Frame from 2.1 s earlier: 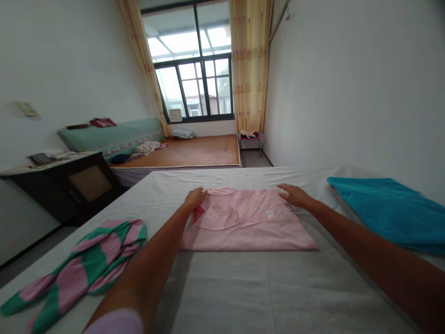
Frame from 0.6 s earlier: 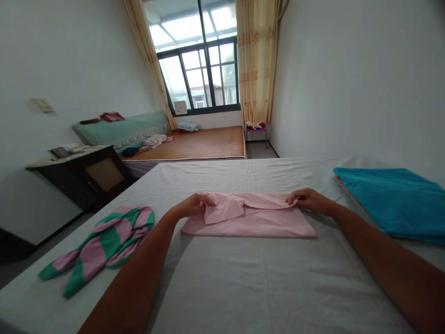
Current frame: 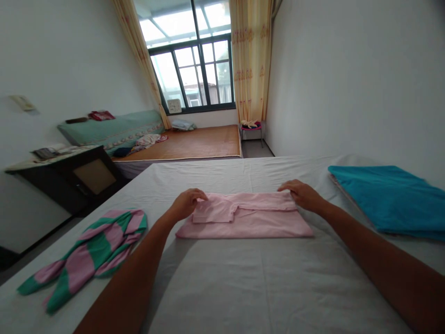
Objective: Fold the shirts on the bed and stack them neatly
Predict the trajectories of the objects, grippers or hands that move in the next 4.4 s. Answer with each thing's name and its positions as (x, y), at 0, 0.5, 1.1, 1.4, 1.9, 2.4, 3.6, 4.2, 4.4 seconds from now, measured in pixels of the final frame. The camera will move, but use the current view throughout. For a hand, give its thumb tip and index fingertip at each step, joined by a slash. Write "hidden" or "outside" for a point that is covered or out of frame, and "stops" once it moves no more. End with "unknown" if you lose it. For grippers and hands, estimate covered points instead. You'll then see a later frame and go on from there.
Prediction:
plain pink shirt: (245, 217) (245, 216) (245, 217) (244, 217) (244, 217) (243, 217) (245, 215) (232, 219) (228, 218)
left hand: (198, 203)/(210, 203) (233, 218)/(237, 205) (213, 205)/(209, 207) (201, 198)/(201, 199) (199, 197)/(200, 193) (225, 214)/(229, 201) (230, 222)/(240, 215) (228, 221)/(237, 216) (224, 217)/(229, 216)
right hand: (289, 196)/(275, 195) (271, 206)/(266, 193) (272, 206)/(268, 193) (270, 209)/(264, 196) (269, 210)/(262, 199) (260, 222)/(253, 205) (283, 205)/(287, 192) (249, 203)/(242, 191) (233, 198)/(233, 187)

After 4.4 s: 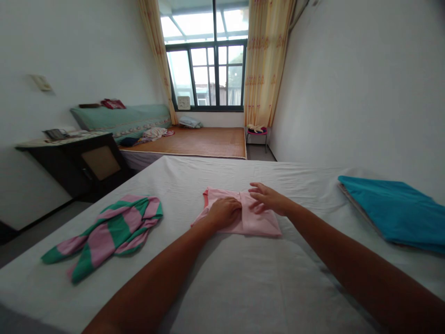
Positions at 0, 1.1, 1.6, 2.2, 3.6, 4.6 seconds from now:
plain pink shirt: (243, 212) (245, 212) (242, 211) (245, 209) (250, 202) (246, 200)
left hand: (239, 211)/(243, 211) (237, 209)/(244, 204) (236, 209)/(243, 204) (235, 208)/(242, 203) (253, 222)/(258, 218) (238, 206)/(240, 198)
right hand: (250, 194)/(248, 184) (262, 203)/(265, 193) (265, 199)/(267, 199) (266, 202)/(265, 192) (242, 200)/(234, 201) (245, 214)/(236, 202)

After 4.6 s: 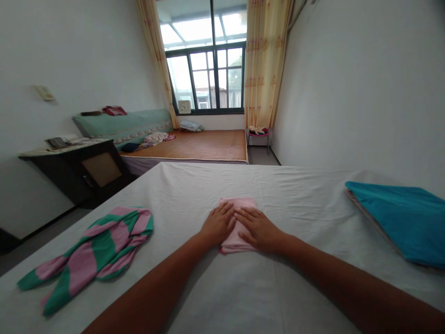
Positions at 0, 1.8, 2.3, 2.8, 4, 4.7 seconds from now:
plain pink shirt: (237, 225) outside outside stops
green and pink striped shirt: (96, 250) (96, 250) (96, 250) hidden (262, 209) (270, 221)
left hand: (235, 219)/(238, 209) (238, 221)/(241, 212) (221, 218)/(227, 215) unknown
right hand: (242, 230)/(233, 215) outside (315, 211)/(306, 204) (261, 225)/(251, 218) (301, 215)/(295, 217) (286, 203)/(280, 198)

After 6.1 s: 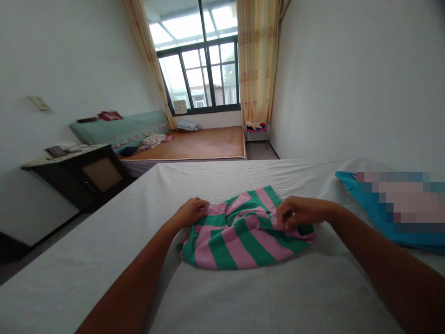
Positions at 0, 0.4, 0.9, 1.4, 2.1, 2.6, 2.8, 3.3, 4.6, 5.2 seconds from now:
green and pink striped shirt: (245, 232) (258, 241) (259, 241) (244, 218) (252, 226) (250, 220) (249, 220) (244, 223) (238, 222) (239, 224)
left hand: (206, 214)/(210, 206) (204, 211)/(204, 212) (197, 198)/(193, 203) (174, 201)/(183, 200) (218, 205)/(222, 199) (200, 203)/(205, 199) (202, 203)/(204, 202) (200, 219)/(209, 211) (197, 186)/(200, 181) (206, 258)/(215, 260)
right hand: (285, 233)/(283, 235) (275, 203)/(273, 198) (280, 185)/(279, 184) (253, 142)/(252, 136) (275, 195)/(275, 191) (285, 187)/(288, 180) (277, 205)/(274, 200) (290, 292)/(280, 277) (272, 178)/(268, 175) (281, 264)/(273, 258)

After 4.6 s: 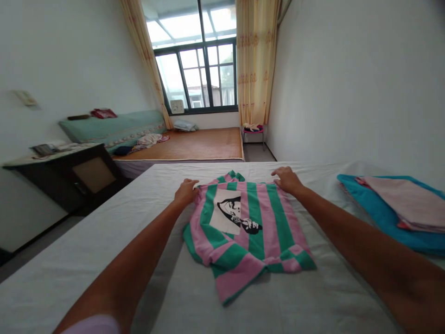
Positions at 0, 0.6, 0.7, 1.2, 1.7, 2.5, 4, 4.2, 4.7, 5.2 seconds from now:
green and pink striped shirt: (245, 227) (246, 226) (247, 227) (242, 232) (247, 227) (246, 224) (237, 215) (238, 217) (240, 211) (244, 211)
left hand: (198, 188)/(201, 183) (212, 266)/(221, 268) (200, 263)/(212, 269) (163, 267)/(175, 270) (214, 200)/(214, 201) (196, 213)/(192, 217) (190, 218)/(195, 207) (190, 217)/(194, 208) (209, 230)/(217, 216) (190, 228)/(206, 226)
right hand: (275, 180)/(271, 178) (290, 271)/(282, 265) (293, 275)/(285, 271) (311, 301)/(298, 287) (303, 286)/(296, 276) (292, 245)/(290, 245) (229, 188)/(224, 186) (237, 203)/(230, 205) (226, 239)/(219, 222) (251, 234)/(231, 228)

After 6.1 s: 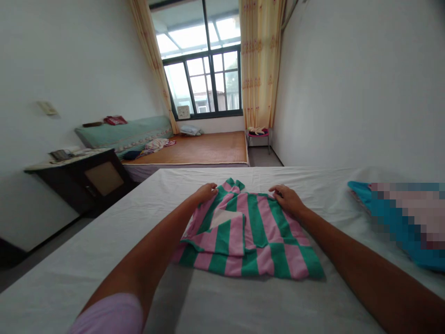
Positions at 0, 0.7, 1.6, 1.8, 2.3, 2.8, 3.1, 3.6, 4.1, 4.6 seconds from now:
green and pink striped shirt: (249, 234) (251, 235) (246, 242) stops
left hand: (219, 193)/(219, 191) (219, 181)/(214, 185) (199, 235)/(210, 230) (200, 224)/(207, 225) (192, 236)/(201, 233) (199, 231)/(206, 231) (213, 211)/(214, 207) (217, 208)/(222, 203) (206, 209)/(210, 204) (216, 232)/(212, 236)
right hand: (277, 195)/(271, 192) (278, 196)/(277, 193) (268, 215)/(266, 215) (260, 228)/(248, 219) (263, 229)/(256, 230) (263, 227)/(257, 229) (259, 224)/(254, 225) (233, 240)/(212, 229) (234, 254)/(233, 258) (262, 235)/(262, 233)

